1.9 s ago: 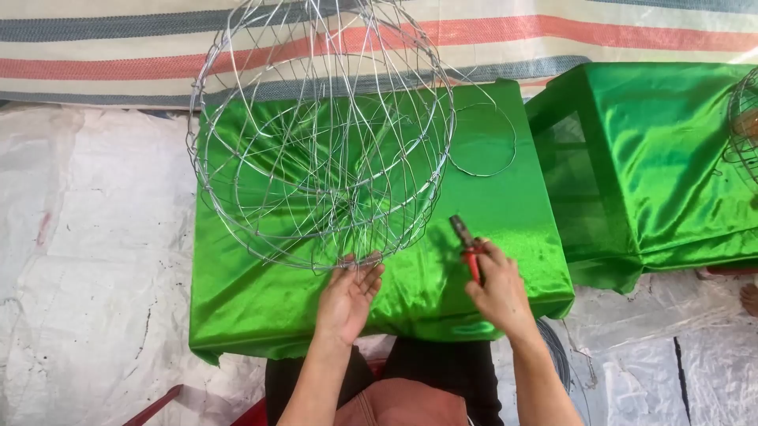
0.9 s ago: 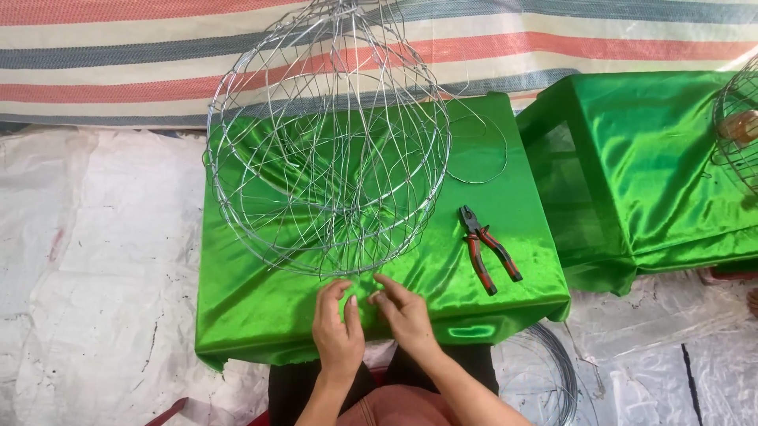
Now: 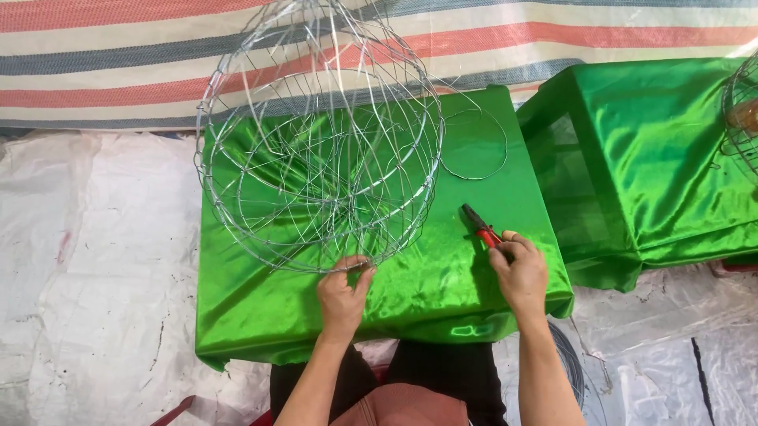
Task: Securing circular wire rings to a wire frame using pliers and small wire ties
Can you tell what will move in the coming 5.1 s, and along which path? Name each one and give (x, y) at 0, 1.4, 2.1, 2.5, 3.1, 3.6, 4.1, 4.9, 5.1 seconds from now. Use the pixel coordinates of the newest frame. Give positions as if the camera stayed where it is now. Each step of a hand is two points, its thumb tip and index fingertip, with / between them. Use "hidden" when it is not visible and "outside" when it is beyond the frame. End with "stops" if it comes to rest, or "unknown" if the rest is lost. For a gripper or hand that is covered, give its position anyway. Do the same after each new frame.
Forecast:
round silver wire frame: (320, 135) (305, 130) stops
red-handled pliers: (488, 234) (378, 309) (386, 312) (405, 291) (409, 277) (409, 275) (422, 295) (417, 307) (415, 309)
left hand: (375, 271)/(368, 264) (365, 258)/(366, 256) (369, 262)/(372, 269) stops
right hand: (490, 251)/(497, 248) (379, 344)/(379, 335) (381, 353)/(371, 335) (418, 310)/(414, 296) (430, 289)/(425, 285) (432, 283)/(433, 285) (433, 317)/(427, 303) (418, 340)/(404, 311) (413, 343)/(397, 318)

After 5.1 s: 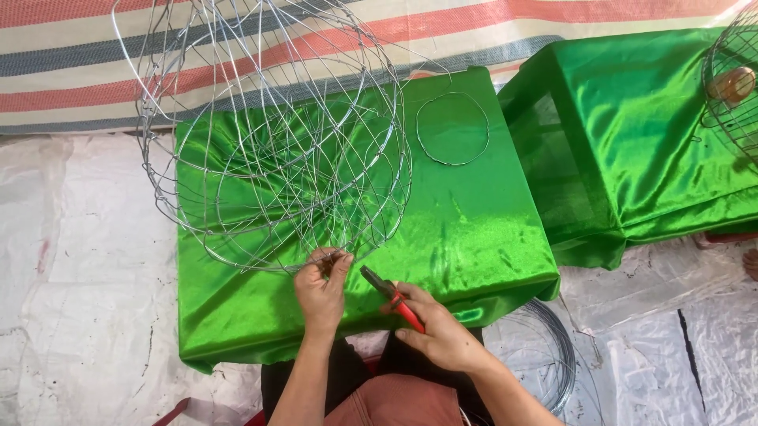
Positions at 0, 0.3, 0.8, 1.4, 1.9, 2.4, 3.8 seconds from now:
round silver wire frame: (275, 128) (277, 130) (281, 133) (279, 132) (267, 115) (262, 116) (263, 106)
red-handled pliers: (397, 301) (396, 279) (407, 274) (407, 307) (379, 302) (376, 288) (365, 270)
left hand: (348, 258)/(348, 262) (349, 260)/(349, 263) (356, 261)/(355, 265) (347, 262)/(352, 264) (331, 242)/(334, 242) (326, 239)/(331, 239) (328, 235)/(319, 225)
right hand: (398, 335)/(381, 311) (422, 296)/(406, 280) (429, 307)/(404, 289) (413, 353)/(388, 321) (390, 340)/(363, 312) (390, 318)/(373, 293) (377, 281)/(372, 281)

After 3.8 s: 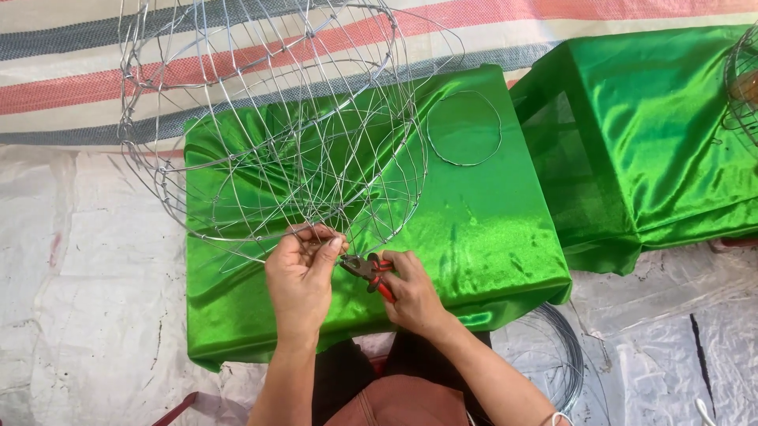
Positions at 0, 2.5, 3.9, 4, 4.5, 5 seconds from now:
round silver wire frame: (275, 109) (310, 136) stops
red-handled pliers: (375, 275) (484, 219) stops
left hand: (339, 240)/(330, 230) (361, 339)/(356, 310) (359, 284)/(349, 267) (360, 282)/(348, 264) (376, 274)/(361, 266) (375, 265)/(359, 274)
right hand: (386, 285)/(381, 284) (367, 267)/(367, 256) (398, 261)/(404, 252) (402, 260)/(408, 248) (370, 262)/(388, 250) (375, 259)/(384, 256)

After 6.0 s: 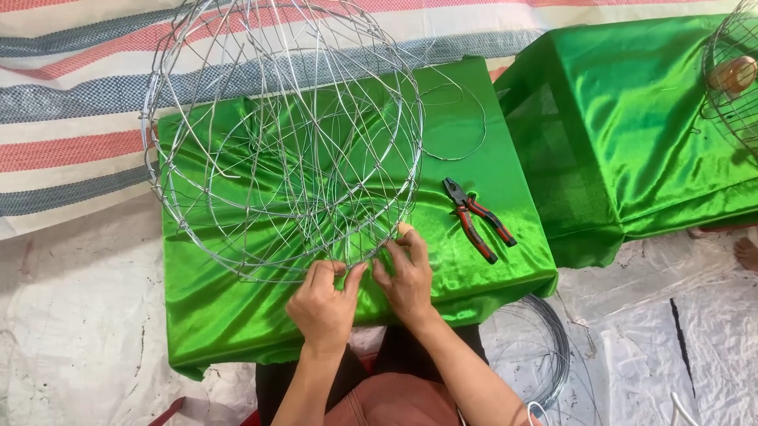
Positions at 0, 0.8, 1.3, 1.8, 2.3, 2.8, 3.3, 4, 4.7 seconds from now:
round silver wire frame: (285, 133) (291, 133) (286, 135) (286, 135) (294, 139) (283, 142) (283, 142) (271, 140) (283, 144)
left hand: (366, 266)/(342, 272) (360, 288)/(341, 262) (331, 354)/(332, 340) (322, 371)/(327, 362) (316, 286)/(321, 271) (306, 306)/(305, 284) (221, 271)/(212, 249) (285, 205)/(245, 180) (270, 194)/(259, 169)
right hand: (375, 257)/(388, 242) (383, 262)/(394, 242) (390, 256)/(399, 239) (412, 251)/(412, 241) (375, 287)/(372, 275) (424, 257)/(425, 242) (402, 230)/(402, 214) (316, 174)/(340, 124) (311, 166)/(306, 122)

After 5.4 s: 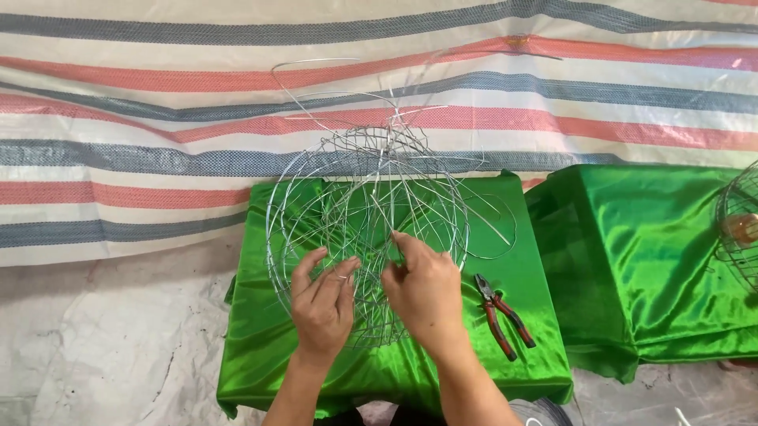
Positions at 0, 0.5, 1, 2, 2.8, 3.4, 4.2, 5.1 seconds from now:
left hand: (351, 274)/(353, 257) (344, 273)/(343, 257) (363, 276)/(350, 255) (364, 264)/(363, 257) (358, 257)/(348, 249) (362, 248)/(350, 249) (350, 251)/(346, 234) (368, 281)/(359, 271)
right hand: (394, 263)/(391, 238) (409, 263)/(406, 234) (389, 289)/(395, 269) (372, 285)/(382, 259) (373, 285)/(366, 258) (375, 282)/(385, 260) (375, 276)/(370, 256) (400, 293)/(412, 276)

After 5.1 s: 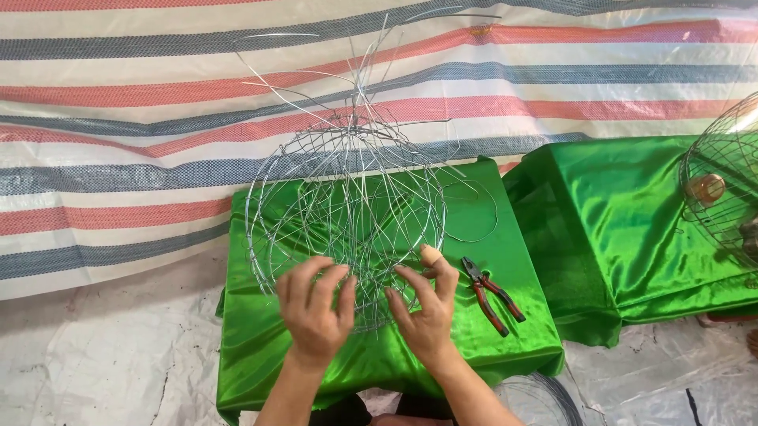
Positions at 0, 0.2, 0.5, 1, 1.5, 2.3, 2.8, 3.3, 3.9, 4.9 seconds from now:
left hand: (353, 276)/(343, 268) (371, 277)/(363, 266) (370, 275)/(362, 263) (383, 267)/(376, 266) (364, 271)/(357, 263) (347, 275)/(348, 268) (384, 282)/(357, 283) (375, 283)/(363, 274) (366, 285)/(359, 280) (348, 292)/(351, 279)
right hand: (387, 286)/(397, 267) (384, 284)/(391, 265) (375, 294)/(374, 275) (379, 287)/(388, 277) (373, 296)/(372, 277) (408, 280)/(412, 271) (395, 292)/(396, 286) (470, 271)/(475, 267) (374, 323)/(379, 279) (399, 288)/(398, 276)

